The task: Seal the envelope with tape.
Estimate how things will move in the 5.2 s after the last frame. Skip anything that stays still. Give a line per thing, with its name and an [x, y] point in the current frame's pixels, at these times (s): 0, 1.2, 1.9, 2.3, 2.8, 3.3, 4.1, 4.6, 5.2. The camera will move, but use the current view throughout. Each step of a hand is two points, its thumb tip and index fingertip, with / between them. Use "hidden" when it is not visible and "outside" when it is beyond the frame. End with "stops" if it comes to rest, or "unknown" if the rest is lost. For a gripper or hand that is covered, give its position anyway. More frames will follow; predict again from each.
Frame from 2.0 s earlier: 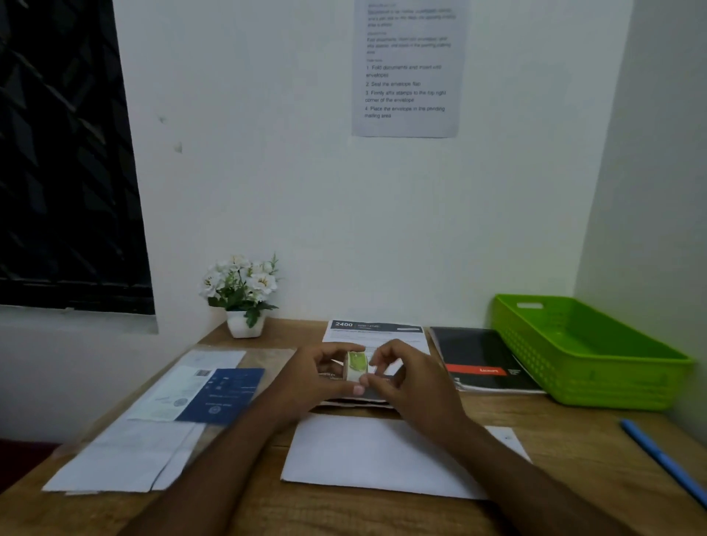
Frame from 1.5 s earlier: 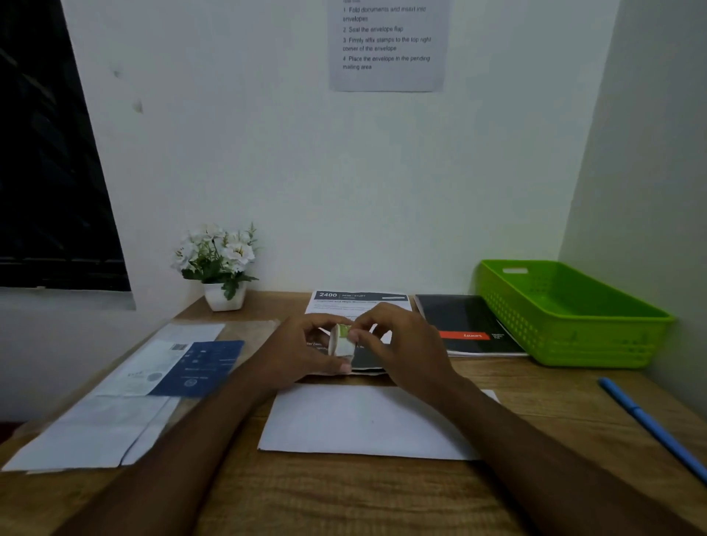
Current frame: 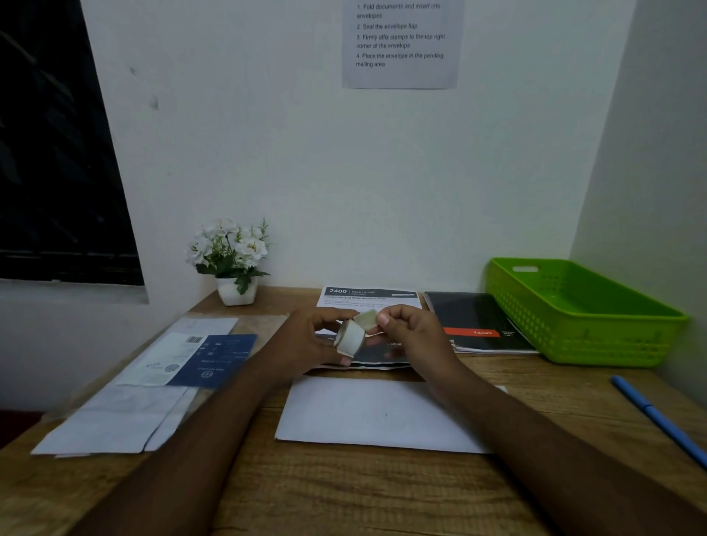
small roll of sticker tape: [350, 338] [290, 311] stops
small green piece of sticker tape: [368, 320] [362, 325] [368, 318] [366, 321] [369, 333] [512, 341] [526, 343] [494, 376] [490, 369]
white envelope: [389, 413] [389, 413] [389, 413] [389, 413] [389, 413] [389, 413] [381, 406] [372, 395] [375, 394]
left hand: [352, 364]/[360, 315] [285, 319]/[287, 295] [368, 305]/[370, 321] [359, 305]/[361, 317] [366, 314]/[366, 323] [452, 375]/[447, 344] [505, 386]/[493, 387] [471, 358]/[484, 347] [467, 355]/[488, 339]
right hand: [381, 314]/[372, 320] [370, 321]/[367, 328] [372, 320]/[371, 318] [371, 333]/[374, 305] [371, 325]/[373, 318] [511, 338]/[512, 334] [531, 343]/[529, 340] [500, 375]/[503, 368] [496, 367]/[499, 369]

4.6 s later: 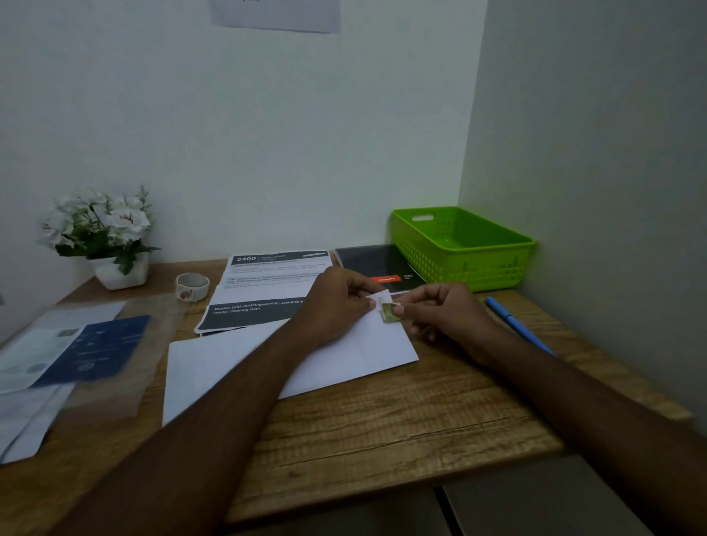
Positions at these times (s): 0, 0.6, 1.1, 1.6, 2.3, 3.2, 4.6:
white envelope: [289, 354] [291, 353] [293, 354] [293, 354] [295, 355] [294, 352] [305, 356]
left hand: [371, 300]/[381, 289] [367, 298]/[384, 281] [364, 300]/[384, 283] [364, 300]/[384, 282] [366, 300]/[385, 283] [380, 295]/[383, 277] [385, 291]/[388, 275]

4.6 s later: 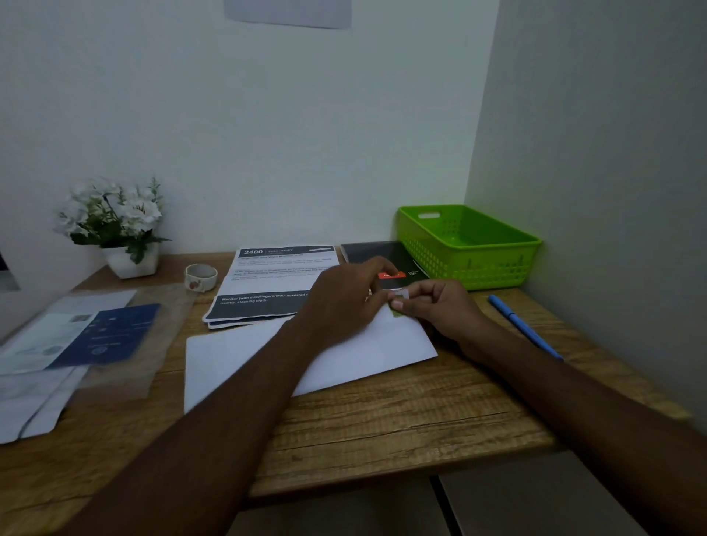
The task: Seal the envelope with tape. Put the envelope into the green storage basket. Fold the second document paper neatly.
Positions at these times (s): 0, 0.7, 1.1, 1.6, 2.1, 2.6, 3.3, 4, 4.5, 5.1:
white envelope: [309, 348] [400, 217] [478, 230] [477, 243] [492, 242] stops
printed document headed 2400: [276, 283] [276, 283] [276, 283] [276, 283] [276, 283] [283, 280] [284, 272] [291, 332] [290, 358] [307, 350]
left hand: [389, 286]/[393, 270] [415, 287]/[415, 268] [494, 318]/[485, 254] [502, 302]/[460, 248] [363, 297]/[351, 256] [279, 319]/[271, 302] [234, 278]/[239, 270] [234, 397]/[249, 384] [233, 431]/[241, 410] [261, 346]/[253, 318]
right hand: [392, 304]/[396, 301] [477, 248]/[484, 252] [524, 247]/[521, 251] [514, 225]/[524, 248] [392, 236]/[413, 228] [299, 317]/[303, 294] [325, 288]/[312, 277] [358, 399]/[338, 385] [351, 422]/[337, 405] [283, 284]/[288, 283]

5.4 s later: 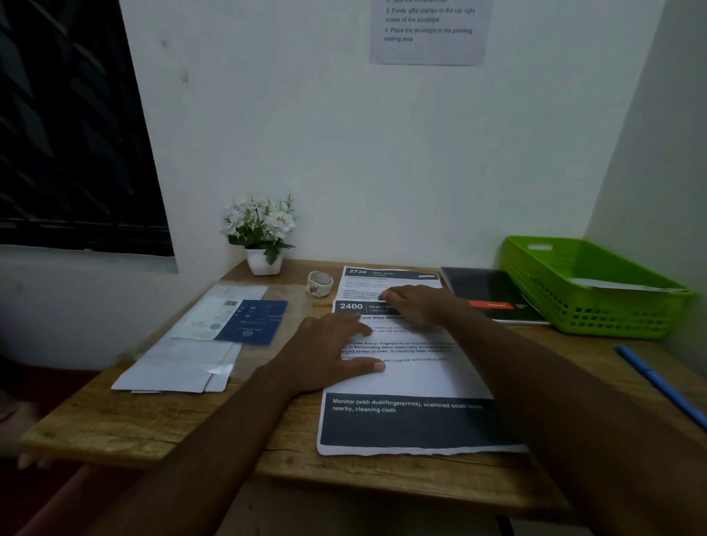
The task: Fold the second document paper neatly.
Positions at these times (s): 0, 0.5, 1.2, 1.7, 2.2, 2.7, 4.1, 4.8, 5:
printed document headed 2400: [411, 365] [417, 372] [411, 368] [409, 368] [406, 365] [409, 370] [412, 380] [414, 377] [414, 386]
left hand: [382, 365]/[374, 330] [383, 367]/[378, 335] [369, 349]/[356, 331] [370, 354]/[356, 339] [373, 358]/[356, 342] [372, 339]/[348, 349] [374, 358]/[360, 322] [357, 355]/[362, 300] [349, 358]/[361, 344]
right hand: [384, 291]/[385, 298] [384, 282]/[383, 285] [448, 325]/[455, 303] [447, 327]/[448, 303] [445, 328]/[448, 297] [463, 340]/[449, 325] [464, 365]/[453, 332] [475, 364]/[465, 345] [479, 370]/[474, 363]

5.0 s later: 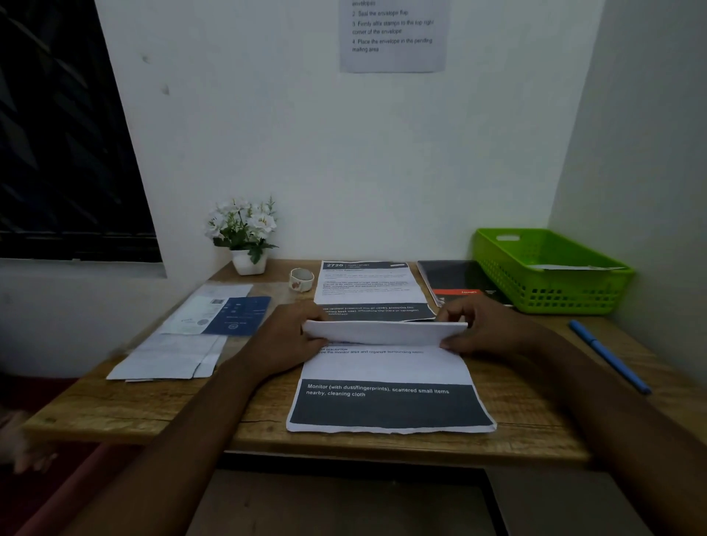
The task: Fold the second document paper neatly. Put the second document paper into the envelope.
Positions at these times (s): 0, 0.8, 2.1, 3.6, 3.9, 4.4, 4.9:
printed document headed 2400: [388, 367] [390, 380] [388, 347] [386, 356] [380, 357] [390, 357] [390, 357]
white envelope: [186, 336] [186, 336] [186, 336] [186, 336] [186, 336] [186, 336] [168, 333]
left hand: [326, 342]/[335, 328] [333, 359]/[325, 345] [323, 348]/[323, 333] [328, 355]/[332, 344] [307, 347]/[313, 343] [134, 328]/[137, 324] [130, 327]/[134, 323]
right hand: [443, 347]/[437, 340] [445, 363]/[436, 344] [448, 348]/[442, 338] [450, 369]/[437, 363] [434, 351]/[423, 347] [215, 379]/[207, 366] [178, 359]/[183, 363]

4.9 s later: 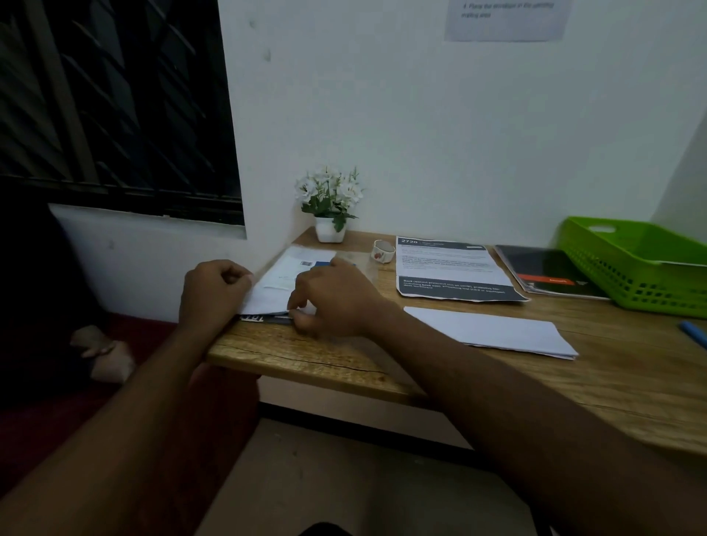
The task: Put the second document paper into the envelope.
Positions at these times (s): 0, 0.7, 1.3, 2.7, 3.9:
white envelope: [278, 285] [290, 275] [355, 246] [494, 266] [413, 280]
left hand: [247, 275]/[249, 273] [302, 310]/[274, 260] [276, 299]/[244, 265] [442, 264]/[412, 233] [482, 314]/[479, 243]
right hand: [294, 308]/[294, 312] [325, 273]/[321, 285] [437, 237]/[421, 244] [579, 282]/[565, 287] [505, 279]/[495, 268]

